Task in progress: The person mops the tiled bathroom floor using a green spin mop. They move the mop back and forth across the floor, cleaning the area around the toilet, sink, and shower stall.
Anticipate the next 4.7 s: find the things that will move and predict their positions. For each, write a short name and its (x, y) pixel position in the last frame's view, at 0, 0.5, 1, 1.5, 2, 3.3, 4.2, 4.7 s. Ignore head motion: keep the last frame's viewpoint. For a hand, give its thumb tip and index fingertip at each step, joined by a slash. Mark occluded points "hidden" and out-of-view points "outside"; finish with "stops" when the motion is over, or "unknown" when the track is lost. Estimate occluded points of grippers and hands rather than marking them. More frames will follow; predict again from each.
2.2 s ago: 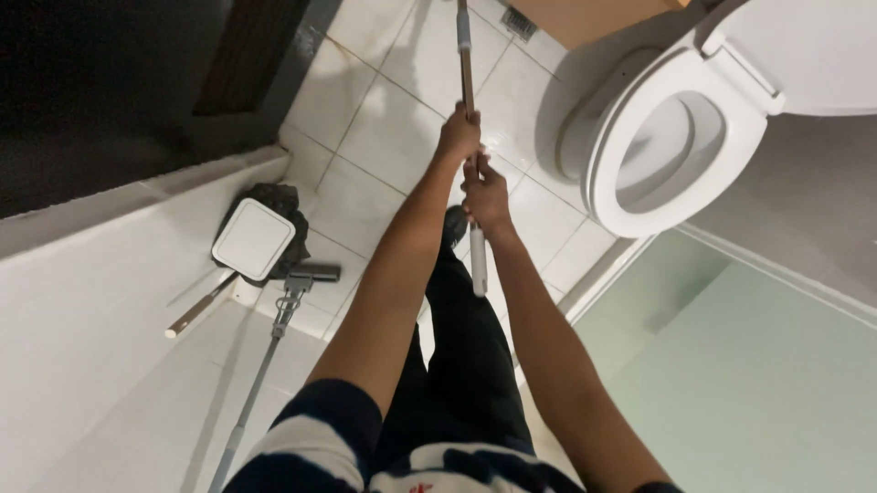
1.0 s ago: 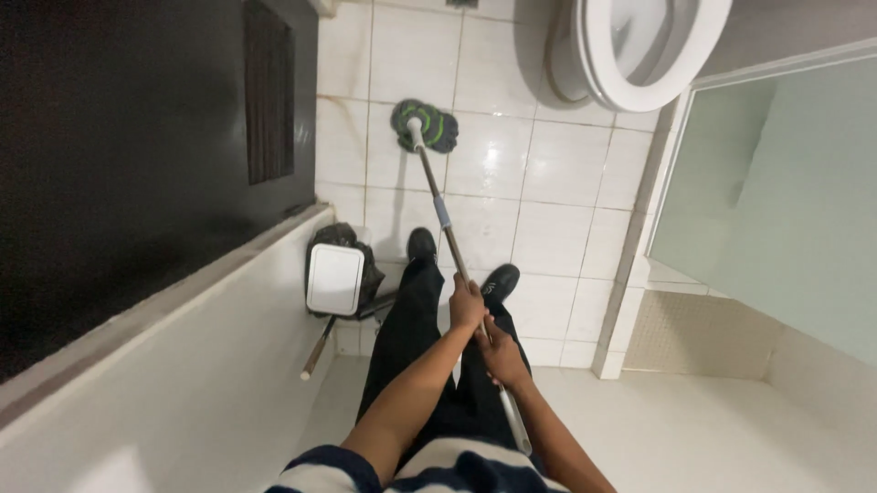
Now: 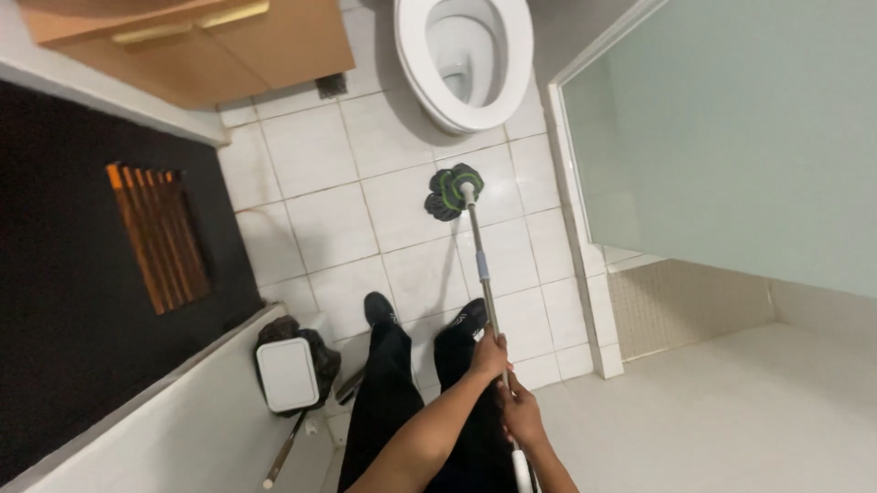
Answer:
green spin mop: (482, 266) (520, 265) (381, 261) (286, 249) (376, 239) (263, 216) (358, 167) (242, 176)
left hand: (502, 333)/(499, 330) (534, 328)/(520, 318) (419, 314)/(418, 313) (338, 282)/(338, 285) (416, 295)/(409, 290) (315, 255)/(315, 256) (388, 224)/(386, 218) (295, 222)/(295, 218)
right hand: (501, 383)/(503, 369) (536, 378)/(532, 362) (418, 371)/(425, 351) (340, 324)/(348, 312) (408, 341)/(418, 328) (313, 297)/(323, 283) (373, 263)/(387, 257) (289, 259)/(300, 247)

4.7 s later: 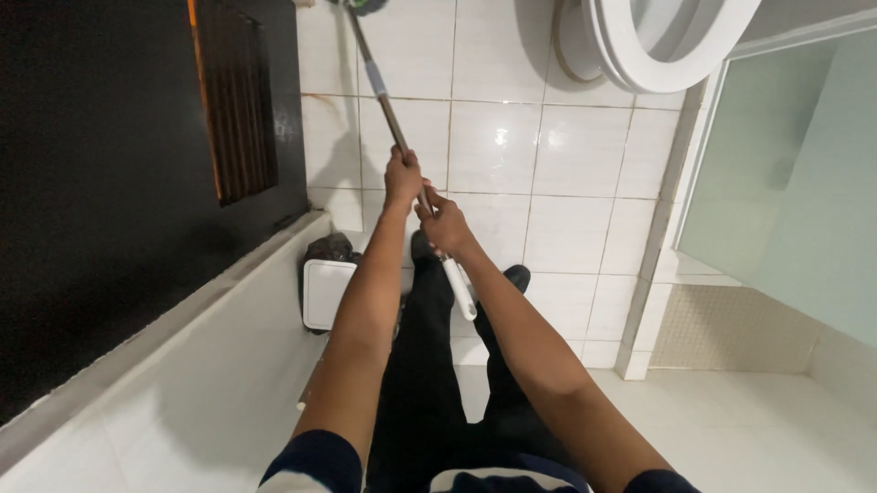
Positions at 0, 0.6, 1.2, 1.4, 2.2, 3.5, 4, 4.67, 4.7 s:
green spin mop: (375, 78) (450, 72) (485, 36) (432, 28) outside outside (511, 33) (476, 88) (469, 94)
left hand: (413, 154)/(409, 147) (466, 162)/(456, 147) (483, 129)/(475, 119) (454, 122)/(444, 112) (466, 100)/(459, 85) (421, 98)/(412, 85) (499, 134)/(488, 121) (495, 187)/(488, 175) (492, 190)/(485, 179)
right hand: (415, 208)/(422, 192) (454, 211)/(466, 205) (475, 172)/(479, 171) (454, 171)/(464, 162) (447, 144)/(461, 140) (418, 139)/(429, 124) (483, 174)/(500, 170) (486, 246)/(493, 235) (485, 249)/(491, 238)

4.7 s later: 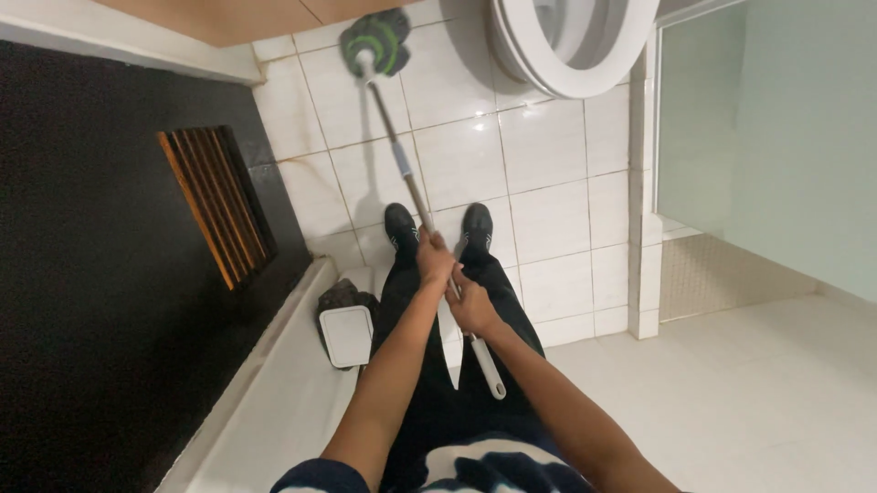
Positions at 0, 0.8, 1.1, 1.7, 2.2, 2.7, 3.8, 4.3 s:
green spin mop: (401, 159) (440, 198) (509, 201) (447, 190) (339, 215) (432, 191) (391, 202) (376, 211)
left hand: (443, 232)/(436, 220) (486, 255)/(473, 252) (553, 268)/(541, 269) (487, 242)/(479, 242) (394, 245)/(395, 249) (481, 241)/(471, 242) (439, 244)/(437, 250) (429, 250)/(432, 257)
right hand: (446, 287)/(452, 272) (512, 309)/(512, 286) (572, 324)/(573, 302) (510, 310)/(508, 288) (411, 309)/(415, 284) (506, 304)/(507, 285) (462, 311)/(462, 291) (451, 305)/(454, 287)

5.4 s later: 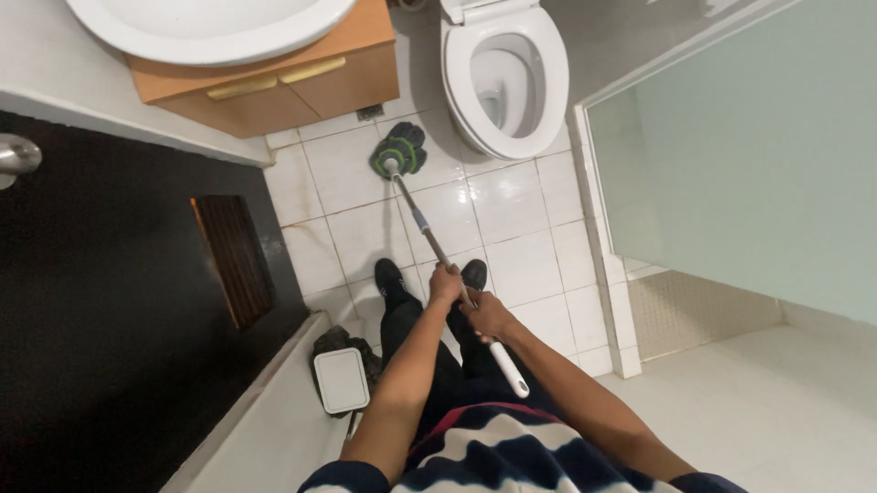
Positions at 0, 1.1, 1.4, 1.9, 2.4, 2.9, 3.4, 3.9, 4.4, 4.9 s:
green spin mop: (421, 219) (408, 194) (450, 193) (484, 225) (486, 295) (484, 368) (529, 383) (613, 360) (544, 398) (536, 403)
left hand: (452, 264)/(452, 270) (440, 245)/(433, 250) (465, 245)/(454, 246) (477, 280)/(464, 277) (433, 327)/(426, 304) (424, 358)/(421, 339) (472, 371)/(465, 358) (560, 337)/(558, 320) (508, 376)/(505, 358) (504, 369)/(501, 350)
right hand: (461, 308)/(462, 298) (444, 281)/(449, 272) (465, 283)/(466, 275) (476, 316)/(476, 311) (416, 348)/(413, 347) (430, 388)/(422, 379) (483, 394)/(482, 385) (590, 355)/(577, 350) (523, 370)/(501, 363) (534, 367)/(518, 357)

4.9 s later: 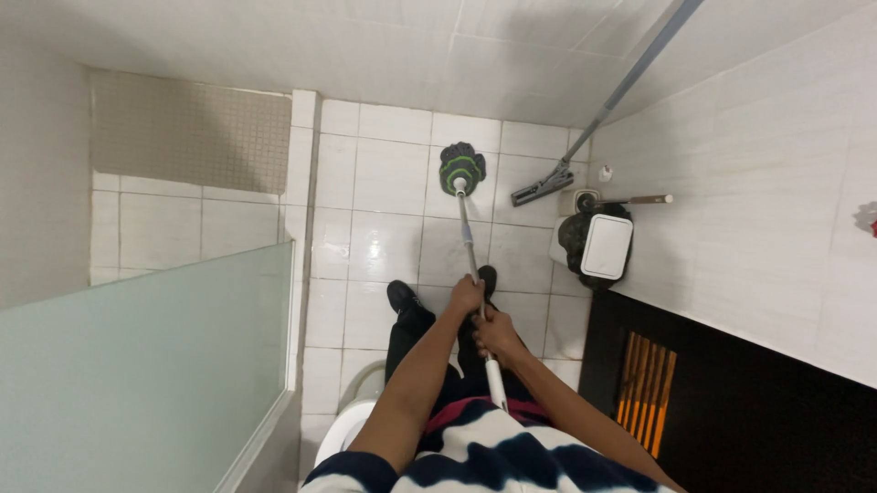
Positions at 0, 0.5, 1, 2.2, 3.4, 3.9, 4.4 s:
green spin mop: (467, 234) (372, 245) (428, 235) (388, 229) (530, 225) (443, 202) (321, 170)
left hand: (484, 279)/(474, 282) (410, 274)/(406, 279) (467, 272)/(458, 274) (416, 268)/(410, 269) (539, 273)/(525, 268) (463, 249)/(449, 247) (355, 211)/(349, 215)
right hand: (475, 317)/(477, 313) (419, 310)/(416, 312) (480, 310)/(482, 297) (416, 305)/(415, 305) (536, 303)/(539, 299) (452, 284)/(453, 281) (349, 242)/(358, 235)

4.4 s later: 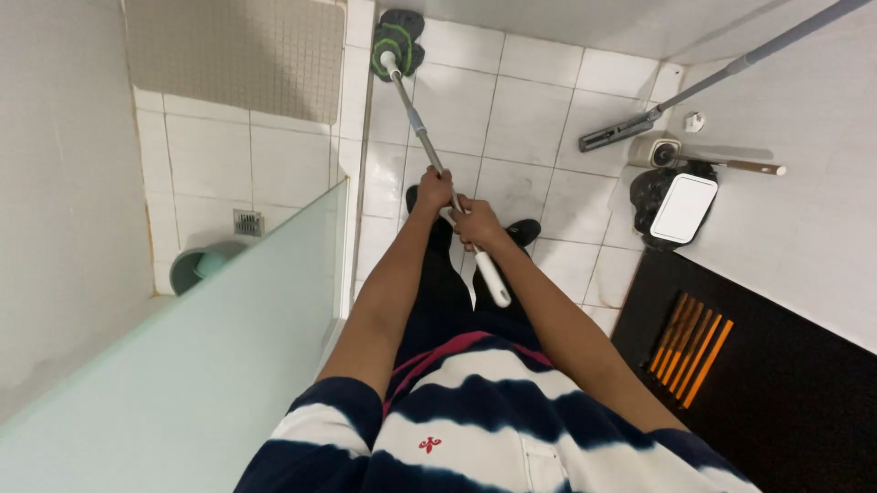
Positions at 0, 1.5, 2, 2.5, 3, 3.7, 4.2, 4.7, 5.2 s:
green spin mop: (417, 122) (572, 149) (441, 119) (507, 129) (664, 137) (661, 70) (723, 61) (686, 68) (565, 89)
left hand: (448, 169)/(435, 169) (553, 204)/(538, 192) (455, 178)/(439, 173) (523, 184)/(506, 179) (622, 188)/(603, 171) (600, 102)/(588, 95) (652, 85)/(641, 75) (608, 89)/(604, 77) (486, 129)/(480, 121)
right hand: (451, 211)/(456, 200) (538, 232)/(534, 228) (444, 220)/(447, 210) (531, 223)/(531, 214) (622, 201)/(612, 197) (589, 78)/(574, 84) (670, 54)/(651, 74) (618, 71)/(605, 85) (476, 119)/(492, 119)

